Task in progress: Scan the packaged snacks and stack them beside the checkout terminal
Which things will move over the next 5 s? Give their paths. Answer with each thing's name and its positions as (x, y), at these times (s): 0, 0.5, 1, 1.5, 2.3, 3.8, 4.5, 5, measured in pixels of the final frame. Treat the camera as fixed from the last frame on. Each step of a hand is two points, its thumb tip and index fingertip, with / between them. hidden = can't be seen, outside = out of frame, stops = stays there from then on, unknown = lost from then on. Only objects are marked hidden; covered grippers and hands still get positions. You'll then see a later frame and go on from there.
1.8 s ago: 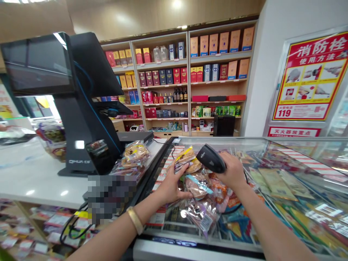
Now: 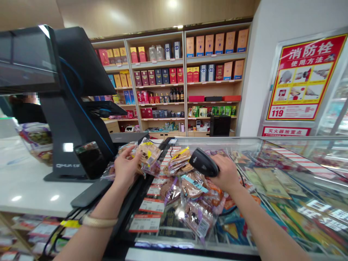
black barcode scanner: (204, 162) (200, 167) (206, 161) (217, 154) (214, 156) (213, 163) (209, 175) (202, 177)
yellow-label snack packet: (147, 154) (169, 148) (173, 153) (185, 158) (192, 191) stops
purple-label snack packet: hidden hidden hidden (152, 166) (150, 166) hidden (167, 155) (163, 149)
left hand: (143, 152)/(137, 147) (165, 151)/(159, 151) (169, 155)/(164, 155) (181, 160)/(176, 154) (168, 164)/(166, 153) unknown
right hand: (209, 169)/(206, 161) (204, 173)/(203, 168) (209, 169)/(208, 163) (218, 161)/(220, 159) (215, 163)/(217, 160) (212, 168)/(215, 163) (211, 177)/(208, 167) (204, 179)/(202, 169)

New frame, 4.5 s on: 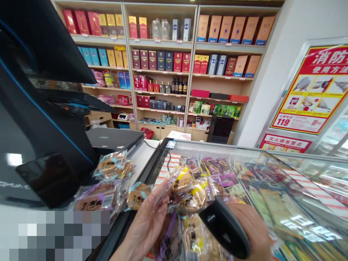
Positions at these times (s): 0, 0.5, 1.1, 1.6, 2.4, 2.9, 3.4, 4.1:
black barcode scanner: (225, 227) (217, 235) (208, 227) (214, 221) (234, 192) (230, 193) (230, 194) (222, 203)
purple-label snack packet: (167, 188) (162, 194) (161, 206) (166, 213) (208, 240) (209, 257) stops
blue-label snack packet: (139, 196) (139, 196) (139, 196) (139, 196) (139, 196) (141, 196) (142, 176) (169, 194)
left hand: (153, 193)/(160, 183) (160, 188)/(174, 188) (158, 191)/(169, 193) (164, 195)/(172, 191) (176, 212)/(192, 189) (141, 201)/(148, 183) (143, 178)/(140, 169) (165, 190)/(154, 167)
right hand: (227, 229)/(224, 212) (220, 237)/(217, 221) (216, 235)/(211, 220) (217, 233)/(216, 218) (234, 202)/(236, 199) (232, 204)/(234, 200) (230, 204)/(232, 196) (224, 215)/(225, 205)

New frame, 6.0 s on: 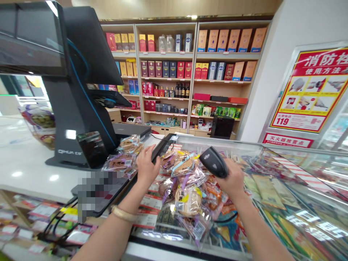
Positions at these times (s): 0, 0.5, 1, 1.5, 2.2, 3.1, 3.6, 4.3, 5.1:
black barcode scanner: (214, 162) (211, 162) (203, 170) (192, 183) (196, 175) (200, 173) (201, 173) (195, 179) (198, 172)
purple-label snack packet: (119, 165) (121, 164) (135, 164) (154, 164) (155, 178) (161, 191) stops
blue-label snack packet: hidden hidden hidden (123, 165) (123, 165) (129, 164) (128, 165) (144, 159) (157, 157)
left hand: (157, 156)/(155, 145) (124, 161)/(111, 157) unknown
right hand: (216, 169)/(217, 165) (214, 170)/(214, 165) (207, 176)/(205, 169) (201, 188)/(195, 179) (204, 182)/(199, 174) (205, 180)/(203, 172) (205, 178)/(202, 171) (201, 183)/(197, 175) (203, 179)/(201, 170)

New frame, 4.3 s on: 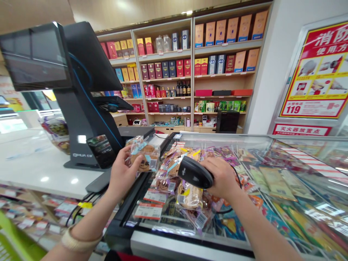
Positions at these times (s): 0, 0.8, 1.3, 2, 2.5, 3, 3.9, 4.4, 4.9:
black barcode scanner: (195, 173) (198, 166) (215, 154) (211, 155) (210, 157) (208, 158) (193, 172) (224, 149) (221, 150)
blue-label snack packet: (145, 157) (157, 154) (168, 172) stops
purple-label snack packet: hidden hidden (133, 167) (135, 165) (137, 163) (135, 166) (162, 147) (188, 146) (194, 151)
left hand: (143, 156)/(136, 148) (154, 154)/(146, 146) (181, 150)/(179, 145) (141, 161)/(133, 153) (141, 167)/(132, 156) (133, 161)/(134, 157) (154, 148)/(156, 144) (178, 140)/(179, 139) (183, 145)/(186, 142)
right hand: (201, 177)/(197, 170) (203, 173)/(201, 164) (216, 162)/(217, 156) (214, 163)/(215, 158) (213, 164)/(213, 160) (211, 165)/(210, 158) (199, 178)/(196, 170) (222, 156)/(226, 155) (220, 157)/(223, 155)

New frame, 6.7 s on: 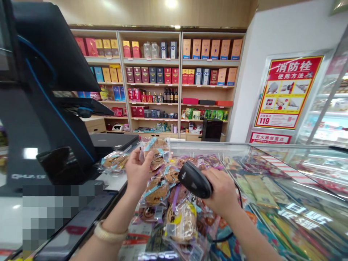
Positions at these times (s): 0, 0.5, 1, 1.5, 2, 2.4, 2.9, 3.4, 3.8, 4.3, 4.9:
black barcode scanner: (195, 181) (194, 183) (204, 177) (204, 178) (202, 179) (197, 182) (188, 186) (203, 175) (214, 167) (212, 171) (209, 175)
blue-label snack packet: (154, 152) (155, 156) (172, 175) stops
blue-label snack packet: (116, 161) (116, 161) (116, 161) (118, 158) (115, 160) (116, 152) (150, 155) (162, 154) (185, 162) (183, 164) (183, 164)
yellow-label snack packet: hidden hidden hidden hidden hidden hidden hidden (115, 164) (115, 164) (121, 159) (118, 160)
left hand: (153, 152)/(147, 152) (152, 157)/(147, 156) (165, 171)/(170, 160) (128, 156)/(121, 149) (119, 163)/(105, 151) (119, 152)/(109, 141) (151, 156)/(142, 137) (158, 155)/(152, 145) (176, 168)/(188, 165) (135, 157)/(131, 148) (124, 165)/(106, 159)
right hand: (199, 187)/(199, 178) (200, 189)/(198, 181) (204, 183)/(206, 177) (204, 184)/(205, 175) (202, 186)/(203, 178) (199, 188)/(200, 179) (195, 192)/(194, 185) (205, 183)/(206, 176) (215, 175)/(217, 173) (211, 178)/(213, 173) (209, 182)/(212, 175)

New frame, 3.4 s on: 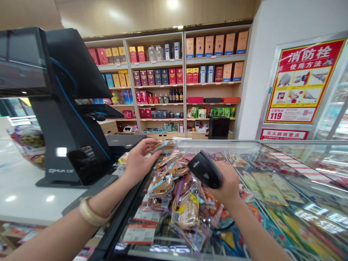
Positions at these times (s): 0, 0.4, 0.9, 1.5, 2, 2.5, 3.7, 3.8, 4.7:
black barcode scanner: (205, 170) (216, 163) (213, 166) (211, 170) (203, 172) (193, 175) (222, 158) (221, 158) (215, 165)
blue-label snack packet: (165, 150) (187, 157) (185, 159) stops
yellow-label snack packet: (124, 159) (124, 159) (131, 156) (129, 157) (140, 151) (162, 147) (194, 155) (194, 155) (191, 153)
left hand: (163, 151)/(157, 143) (180, 164)/(191, 161) (144, 154)/(140, 146) (134, 161)/(119, 157) (141, 147)/(131, 143) (159, 143)/(148, 138) (192, 167)/(199, 153) (189, 165)/(194, 150) (137, 161)/(127, 156)
right hand: (206, 177)/(207, 170) (216, 170)/(218, 168) (212, 172)/(214, 168) (210, 176)/(213, 170) (204, 179)/(205, 171) (202, 184)/(199, 175) (221, 166)/(225, 166) (220, 166)/(225, 166) (213, 172)/(216, 167)

